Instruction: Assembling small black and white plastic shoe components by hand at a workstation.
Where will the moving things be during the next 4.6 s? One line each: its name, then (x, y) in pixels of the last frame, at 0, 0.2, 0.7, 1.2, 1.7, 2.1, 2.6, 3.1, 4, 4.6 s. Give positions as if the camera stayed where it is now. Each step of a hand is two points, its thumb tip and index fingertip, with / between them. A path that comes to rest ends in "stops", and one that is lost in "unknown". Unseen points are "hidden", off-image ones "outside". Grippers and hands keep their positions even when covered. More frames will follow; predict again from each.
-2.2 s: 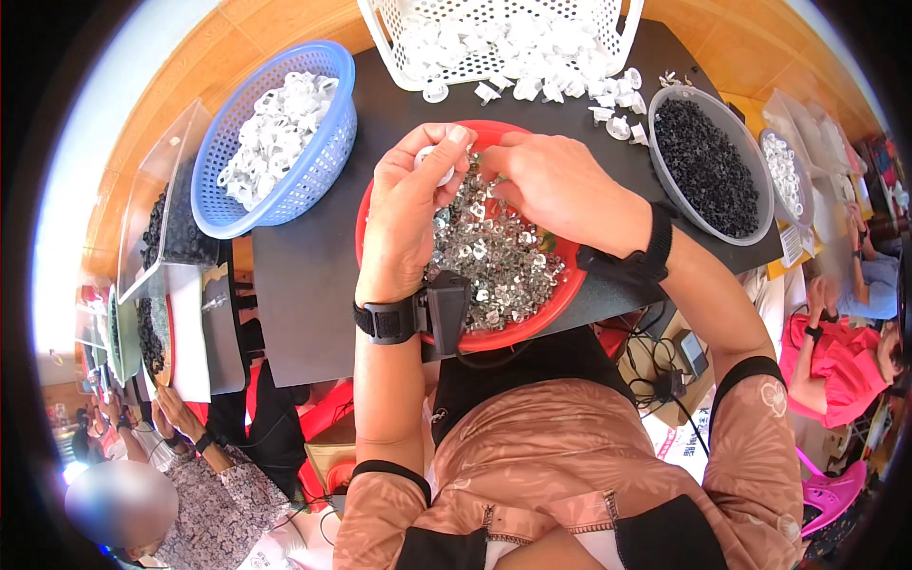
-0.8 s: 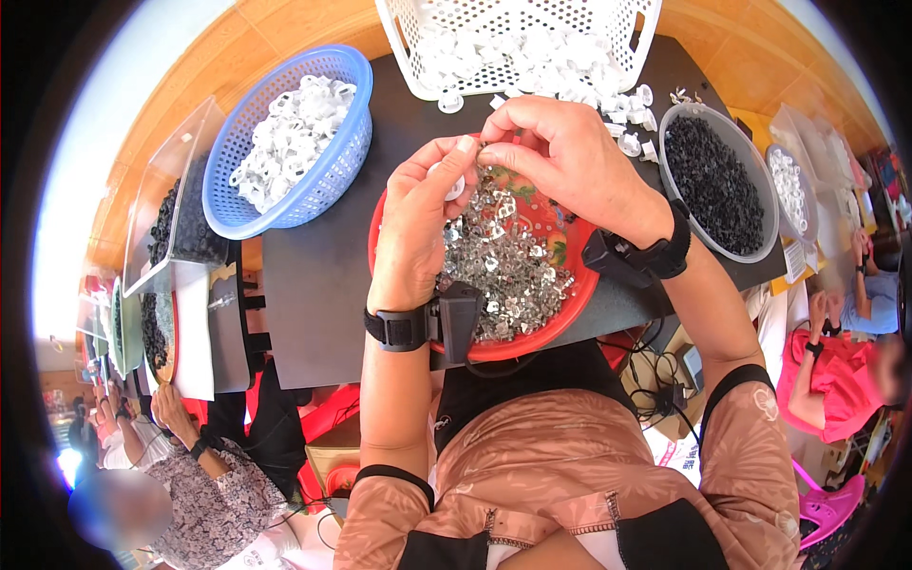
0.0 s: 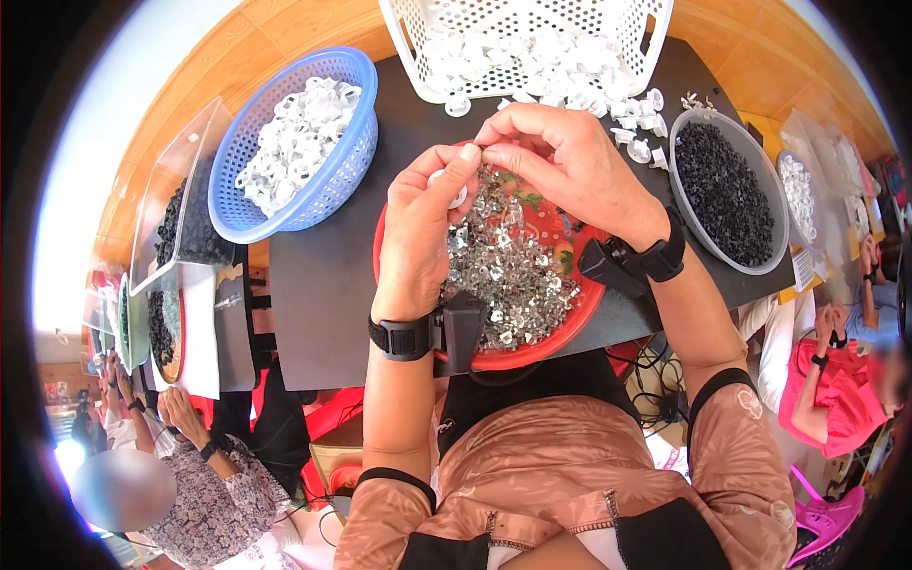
small silver metal clip: (477, 148) (485, 153) (489, 154) (490, 155) (489, 157) (487, 159) (488, 156) (487, 160) (486, 175) (486, 184)
left hand: (465, 150)/(474, 168) (470, 155)/(479, 166) (479, 158)/(487, 155) (479, 156)/(488, 164) (474, 159)/(480, 169) (474, 158)/(482, 164) (473, 156)/(479, 160) (476, 156)/(477, 160) (475, 153)/(475, 162) (481, 161)/(483, 165)
right hand: (498, 154)/(493, 146) (501, 160)/(497, 154) (505, 160)/(497, 156) (502, 167)/(500, 157) (505, 163)/(500, 146) (502, 172)/(498, 156) (501, 166)/(506, 158) (499, 167)/(501, 167) (498, 182)/(498, 181) (495, 188)/(499, 188)

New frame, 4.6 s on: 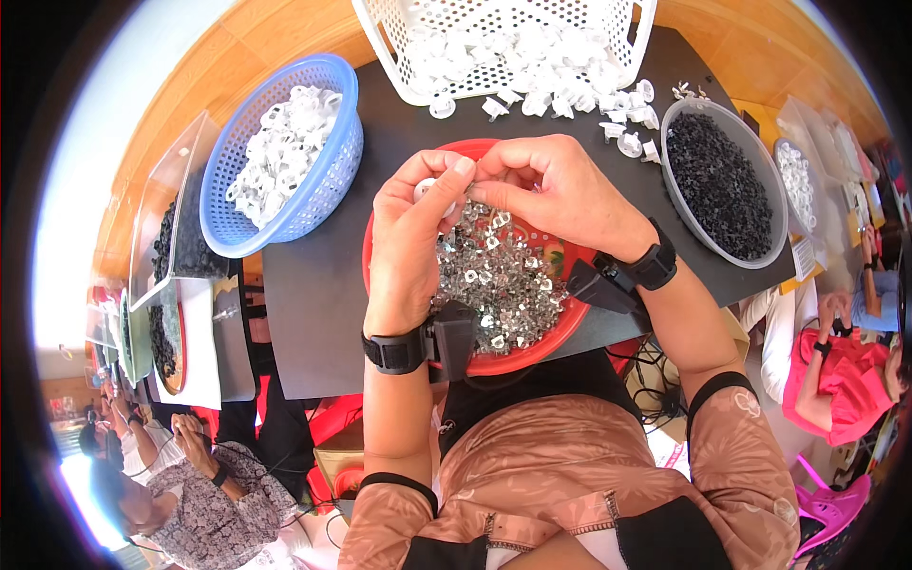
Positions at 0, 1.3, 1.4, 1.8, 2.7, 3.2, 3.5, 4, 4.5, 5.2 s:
round white plastic cap: (430, 194) (427, 192) (429, 193) (437, 202) (418, 198) (427, 263) (435, 276) (445, 294) (455, 315) (445, 320)
small silver metal clip: (470, 187) (474, 174) (476, 175) (482, 155) (482, 153) (490, 216) hidden hidden hidden (495, 280)
left hand: (464, 164)/(467, 168) (462, 162)/(461, 159) (462, 165)/(462, 164) (470, 164)/(475, 151) (470, 167)/(465, 176) (476, 216)/(467, 217) (489, 240)/(490, 239) (489, 273)/(485, 261) (490, 291)/(488, 278) (483, 289)/(475, 280)
right hand: (480, 191)/(485, 190) (490, 177)/(493, 171) (491, 178)/(495, 173) (497, 159)/(496, 165) (504, 154)/(503, 176) (521, 169)/(512, 221) (515, 207)/(515, 251) (503, 283)/(526, 268) (495, 293)/(513, 277) (516, 277)/(521, 271)

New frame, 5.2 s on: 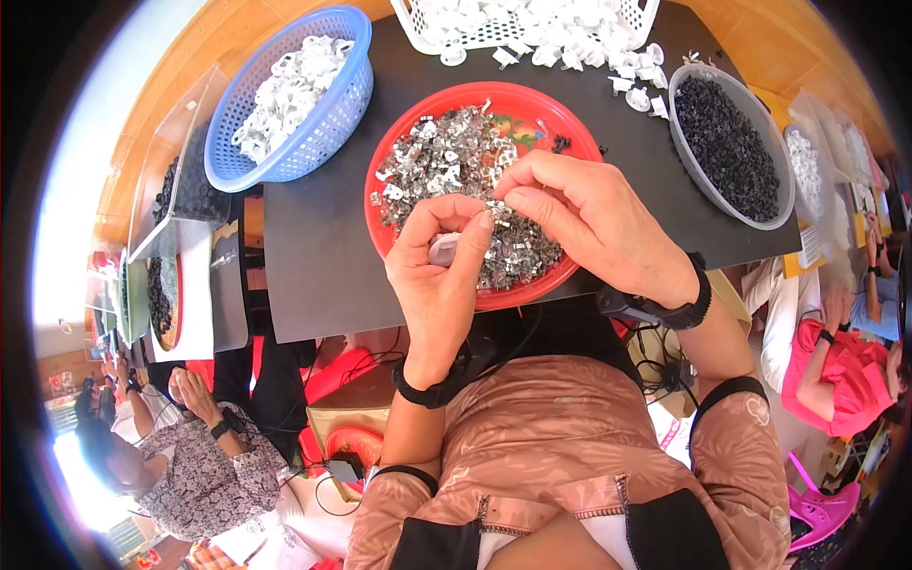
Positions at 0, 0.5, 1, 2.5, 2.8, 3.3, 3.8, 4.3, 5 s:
round white plastic cap: (445, 249) (435, 250) (337, 252) (358, 253) (348, 262) (347, 260) (329, 271) (333, 272) (320, 285)
red plate of metal clips: (483, 195) (483, 195) (483, 195) (483, 195) (483, 195) (489, 194) (457, 211) (458, 211) (445, 217)
small silver metal clip: (497, 208) (491, 216) hidden hidden hidden hidden (594, 188) (624, 188) (630, 179)
small silver metal clip: hidden hidden hidden hidden hidden hidden hidden (593, 186) (555, 181)
left hand: (485, 219)/(478, 210) (467, 216)/(460, 208) (353, 221)/(344, 210) (372, 224)/(372, 220) (362, 228)/(366, 221) (369, 226)/(366, 220) (346, 242)/(328, 225) (346, 243)/(334, 226) (333, 255)/(323, 236)
right hand: (519, 200)/(525, 199) (517, 219)/(511, 210) (531, 232)/(535, 224) (431, 179)/(433, 169) (654, 124)/(648, 107) (625, 202)/(624, 176) (595, 200)/(595, 173) (637, 198)/(636, 182) (636, 198)/(636, 171)

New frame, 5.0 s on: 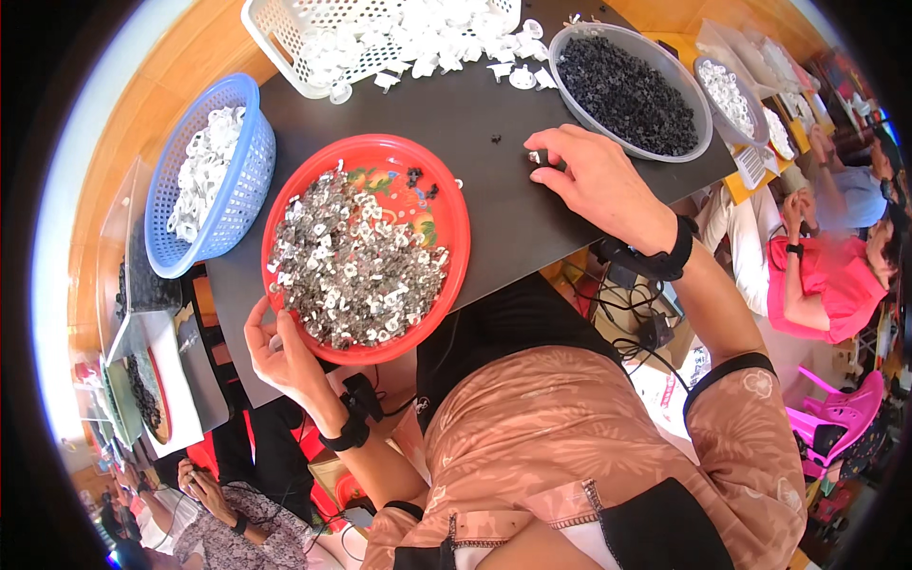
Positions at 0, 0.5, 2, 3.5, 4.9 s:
small silver metal clip: (534, 157) hidden (511, 184) (511, 193) (511, 193)
left hand: (279, 312)/(265, 297) (274, 314)/(262, 300) (273, 314)/(263, 300) (272, 318)/(262, 305) outside
right hand: (543, 173)/(536, 148) (463, 184)/(461, 172) (522, 178)/(507, 169) (776, 283)/(774, 309) (498, 375)/(486, 380)

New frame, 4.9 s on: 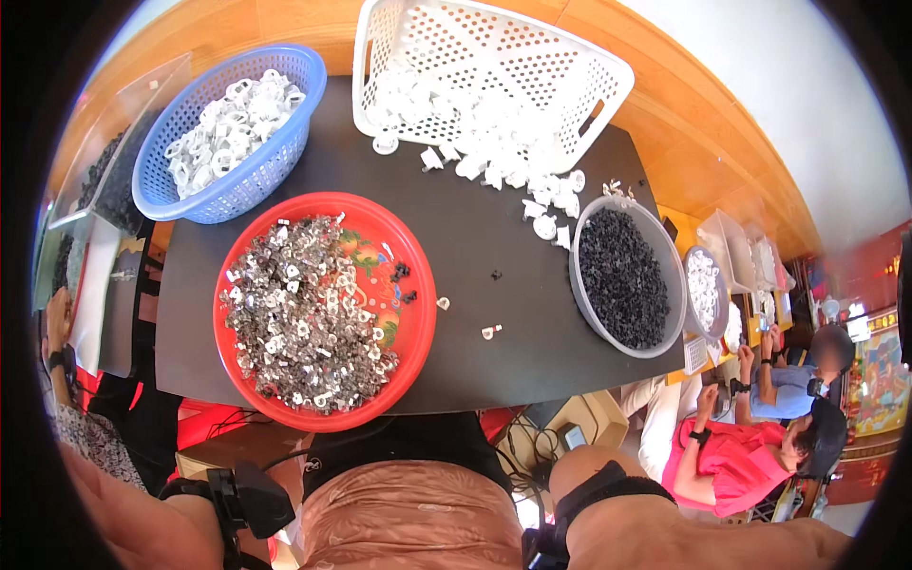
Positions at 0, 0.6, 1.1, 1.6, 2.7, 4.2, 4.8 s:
round white plastic cap: hidden hidden hidden hidden (325, 424) (249, 317) (225, 311)
small silver metal clip: (487, 333) (487, 333) (487, 333) (487, 333) (478, 329) (275, 237) (261, 267)
right hand: (478, 543)/(464, 541) (656, 516)/(643, 507) (681, 539)/(675, 524) (684, 446)/(682, 409) (498, 333)/(495, 327) (300, 244)/(289, 220) (280, 280)/(269, 264)

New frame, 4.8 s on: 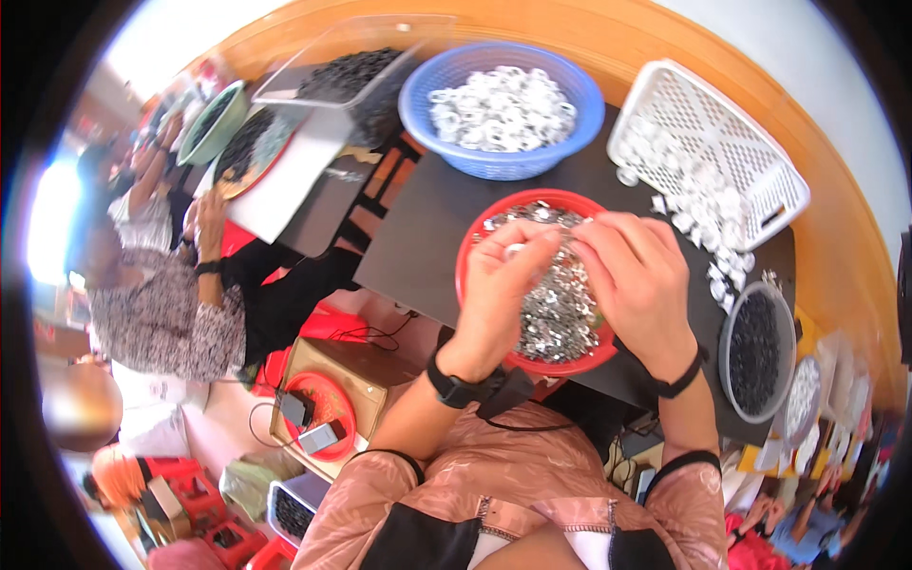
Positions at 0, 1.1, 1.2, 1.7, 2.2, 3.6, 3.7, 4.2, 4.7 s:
round white plastic cap: (513, 249) (538, 267) (538, 268) (557, 286) (570, 281) (595, 279) (597, 280) stops
small silver metal clip: (566, 235) (599, 251) (597, 252) (607, 258) (589, 286) hidden hidden (610, 279) (607, 281)
left hand: (552, 236)/(556, 238) (588, 266)/(588, 255) (585, 261)/(586, 250) (567, 244)/(597, 246) (557, 254)/(583, 237) (580, 262)/(597, 258) (582, 262)/(601, 259) (597, 257)/(616, 254) (597, 278)/(611, 252)
right hand: (580, 251)/(583, 237) (609, 270)/(610, 262) (609, 275)/(611, 268) (600, 275)/(609, 273) (596, 303)/(609, 303) (603, 299)/(607, 290) (608, 298)/(612, 287) (625, 288)/(629, 281) (619, 288)/(626, 286)

